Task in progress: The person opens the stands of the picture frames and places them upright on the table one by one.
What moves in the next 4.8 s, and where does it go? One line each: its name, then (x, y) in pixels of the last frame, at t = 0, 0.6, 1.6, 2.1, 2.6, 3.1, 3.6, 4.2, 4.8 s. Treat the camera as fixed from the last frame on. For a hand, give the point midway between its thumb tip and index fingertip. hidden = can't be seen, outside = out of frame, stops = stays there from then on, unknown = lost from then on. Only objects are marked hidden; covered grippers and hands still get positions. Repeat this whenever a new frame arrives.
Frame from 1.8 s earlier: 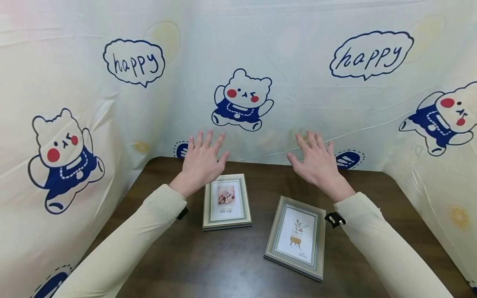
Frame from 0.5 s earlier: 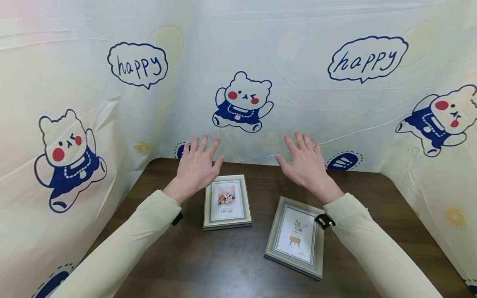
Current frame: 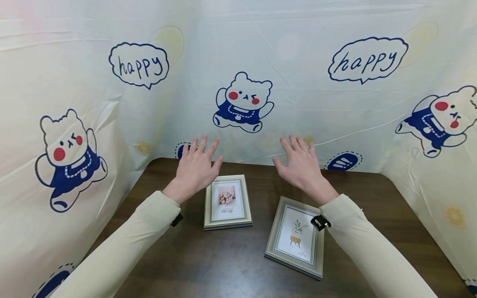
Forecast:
right hand: (271, 148) (265, 152) (257, 161) (248, 167) (242, 177) (238, 182) (235, 187) (235, 189) (235, 192)

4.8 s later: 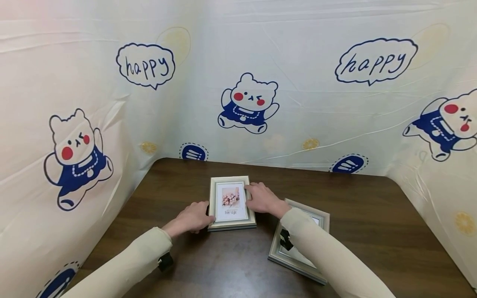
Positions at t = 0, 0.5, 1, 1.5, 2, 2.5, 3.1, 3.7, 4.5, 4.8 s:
cream picture frame with pink flower print: (231, 203) (231, 202) (231, 203) (231, 201) (231, 200) (231, 197) (231, 196) (231, 191) stops
left hand: (205, 215) (205, 216) (206, 217) (202, 209) (203, 209) (202, 206) (202, 206) (202, 202) (205, 199) (204, 199)
right hand: (239, 193) (238, 193) (238, 194) (239, 194) (239, 194) (239, 192) (240, 190) (240, 185) stops

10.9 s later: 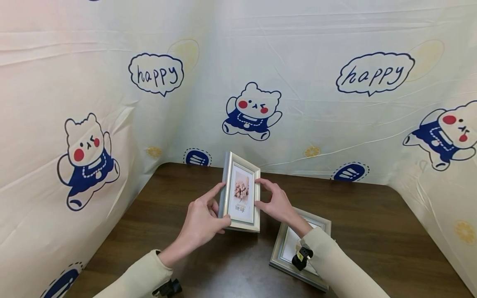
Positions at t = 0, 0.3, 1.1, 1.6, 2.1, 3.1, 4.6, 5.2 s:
left hand: (219, 201) (220, 201) (217, 201) (218, 201) (219, 201) (222, 202) (226, 204) (228, 205)
right hand: (248, 192) (248, 192) (256, 181) (254, 175) (245, 169) (234, 159) stops

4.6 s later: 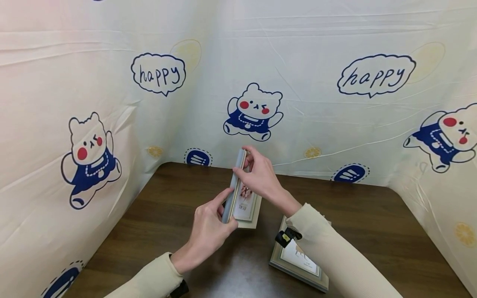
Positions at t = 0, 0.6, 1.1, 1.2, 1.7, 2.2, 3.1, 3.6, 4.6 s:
left hand: (227, 203) (229, 204) (232, 206) (233, 207) (237, 209) (238, 210) (239, 208) (241, 209) (243, 208)
right hand: (231, 158) (233, 158) (236, 158) (237, 158) (239, 159) (240, 160) (243, 157) stops

